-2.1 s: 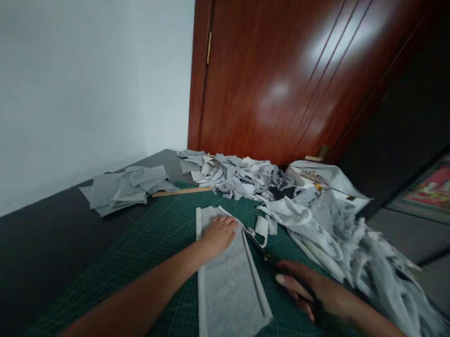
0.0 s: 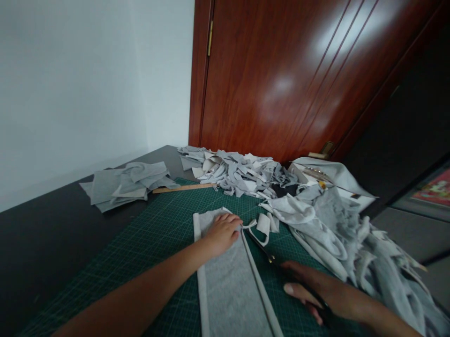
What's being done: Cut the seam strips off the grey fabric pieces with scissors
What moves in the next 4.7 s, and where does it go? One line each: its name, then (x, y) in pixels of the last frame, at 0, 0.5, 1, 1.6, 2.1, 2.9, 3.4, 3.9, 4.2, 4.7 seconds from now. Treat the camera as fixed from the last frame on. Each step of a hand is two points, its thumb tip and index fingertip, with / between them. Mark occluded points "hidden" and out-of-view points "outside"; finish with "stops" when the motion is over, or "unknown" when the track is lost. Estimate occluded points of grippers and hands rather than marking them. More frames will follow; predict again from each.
black scissors: (287, 273) (277, 263) (269, 254) (273, 264) (275, 264) (276, 263) (288, 260) (292, 266) (291, 269) (287, 278)
grey fabric piece with pale seams: (229, 279) (229, 279) (229, 279) (229, 279) (229, 279) (229, 267) (214, 248) (202, 234) (200, 211) (198, 211)
left hand: (238, 232)/(243, 225) (239, 232)/(243, 217) (239, 233)/(241, 213) (237, 236)/(240, 211) (237, 237)/(239, 210) (234, 254)/(235, 239) (206, 215)/(217, 214) (199, 205)/(216, 202) (217, 207)/(221, 210) (217, 215)/(223, 215)

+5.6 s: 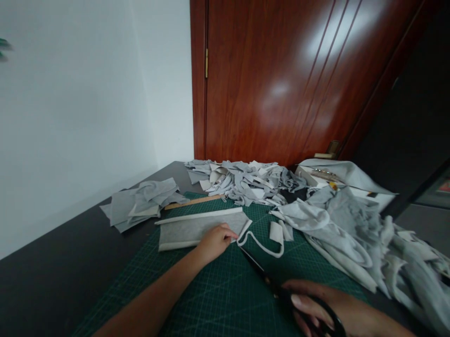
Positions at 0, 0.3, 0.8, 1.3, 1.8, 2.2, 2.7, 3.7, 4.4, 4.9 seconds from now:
black scissors: (290, 300) (294, 310) (280, 300) (274, 288) (273, 286) (274, 288) (275, 288) (268, 277) (262, 275) (263, 275)
left hand: (230, 238)/(240, 241) (232, 243)/(242, 243) (230, 240)/(244, 236) (233, 240)/(244, 227) (231, 243)/(239, 214) (231, 243)/(237, 214) (231, 242)/(234, 231) (226, 242)/(229, 244) stops
right hand: (290, 293)/(281, 303) (297, 304)/(282, 303) (274, 291)/(280, 308) (262, 280)/(270, 295) (261, 285)/(267, 291) (261, 285)/(269, 296) (263, 284)/(268, 292) (260, 266)/(267, 283) (253, 263)/(258, 277) (252, 267)/(260, 277)

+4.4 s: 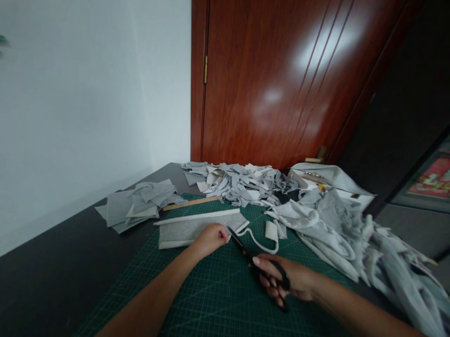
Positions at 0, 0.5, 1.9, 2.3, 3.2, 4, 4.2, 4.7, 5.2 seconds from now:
black scissors: (261, 269) (261, 269) (254, 259) (254, 259) (248, 254) (267, 271) (268, 270) (262, 257) (254, 248)
grey fabric piece with pale seams: (199, 229) (199, 230) (199, 230) (199, 230) (200, 231) (204, 245) (204, 244) stops
left hand: (225, 241)/(227, 243) (226, 241)/(226, 243) (228, 243)/(226, 244) (227, 244)/(226, 244) (228, 245)/(227, 245) (225, 237)/(229, 235) (227, 236)/(227, 226) (230, 236)/(222, 223) (231, 237)/(220, 220)
right hand: (253, 257)/(256, 271) (252, 261)/(258, 272) (245, 247)/(249, 260) (245, 248)/(249, 261) (237, 242)/(244, 257) (260, 264)/(265, 276) (261, 263)/(265, 276) (254, 248)/(258, 263) (246, 241)/(251, 255)

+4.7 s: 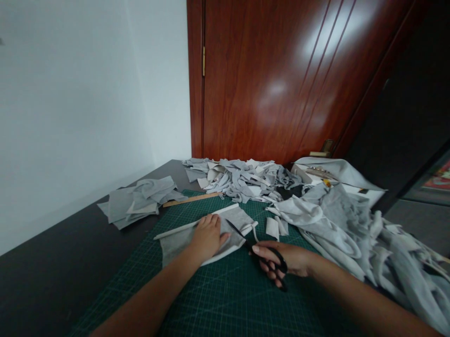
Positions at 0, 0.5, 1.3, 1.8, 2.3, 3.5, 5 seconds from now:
black scissors: (260, 255) (252, 245) (256, 247) (250, 242) (252, 247) (249, 244) (240, 235)
left hand: (229, 232)/(221, 219) (231, 234)/(220, 216) (231, 234)/(216, 215) (231, 234)/(216, 216) (231, 234)/(217, 216) (231, 235)/(215, 215) (219, 226)/(211, 212)
right hand: (252, 246)/(257, 260) (243, 239)/(249, 252) (248, 242)/(253, 252) (241, 235)/(250, 249) (242, 241)/(252, 255) (240, 239)/(249, 251) (229, 229)/(238, 239)

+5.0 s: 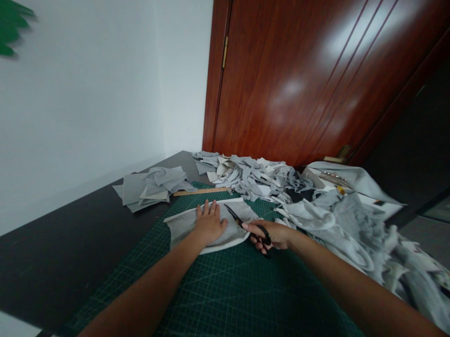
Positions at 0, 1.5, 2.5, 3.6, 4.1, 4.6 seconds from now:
black scissors: (250, 230) (255, 232) (341, 274) (311, 269) (314, 268) (309, 264)
grey fabric piece with pale seams: (210, 227) (207, 229) (238, 238) (222, 230) stops
left hand: (226, 219)/(219, 205) (225, 218)/(221, 207) (258, 232)/(256, 222) (248, 225)/(251, 216) (250, 231)/(252, 218) (250, 232)/(252, 218)
right hand: (240, 223)/(247, 235) (247, 222)/(250, 232) (346, 277)/(328, 277) (317, 273)/(296, 266) (322, 274)/(299, 263) (316, 270)/(293, 259)

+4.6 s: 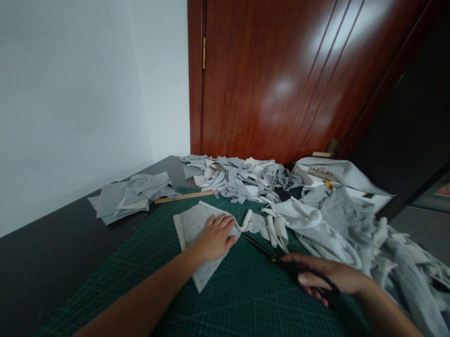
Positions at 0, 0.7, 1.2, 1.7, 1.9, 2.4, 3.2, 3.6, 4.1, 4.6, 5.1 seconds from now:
black scissors: (292, 270) (279, 258) (279, 260) (279, 261) (281, 264) (273, 256) (271, 255) (269, 255) (262, 246) (262, 247) (259, 244)
left hand: (235, 237)/(238, 223) (235, 238)/(239, 228) (235, 238)/(238, 227) (232, 233)/(238, 225) (232, 233)/(238, 224) (227, 230)/(236, 224) (224, 229)/(233, 220) (226, 228)/(228, 215) (227, 228)/(228, 214) (226, 228)/(226, 212) (224, 228)/(225, 210)
right hand: (297, 276)/(279, 264) (279, 266)/(268, 255) (279, 268)/(273, 262) (281, 270)/(275, 264) (283, 269)/(275, 264) (274, 263)/(268, 258) (269, 262)/(267, 259) (270, 260)/(265, 258) (258, 253)/(258, 252) (260, 256)/(261, 253) (255, 248)/(256, 250)

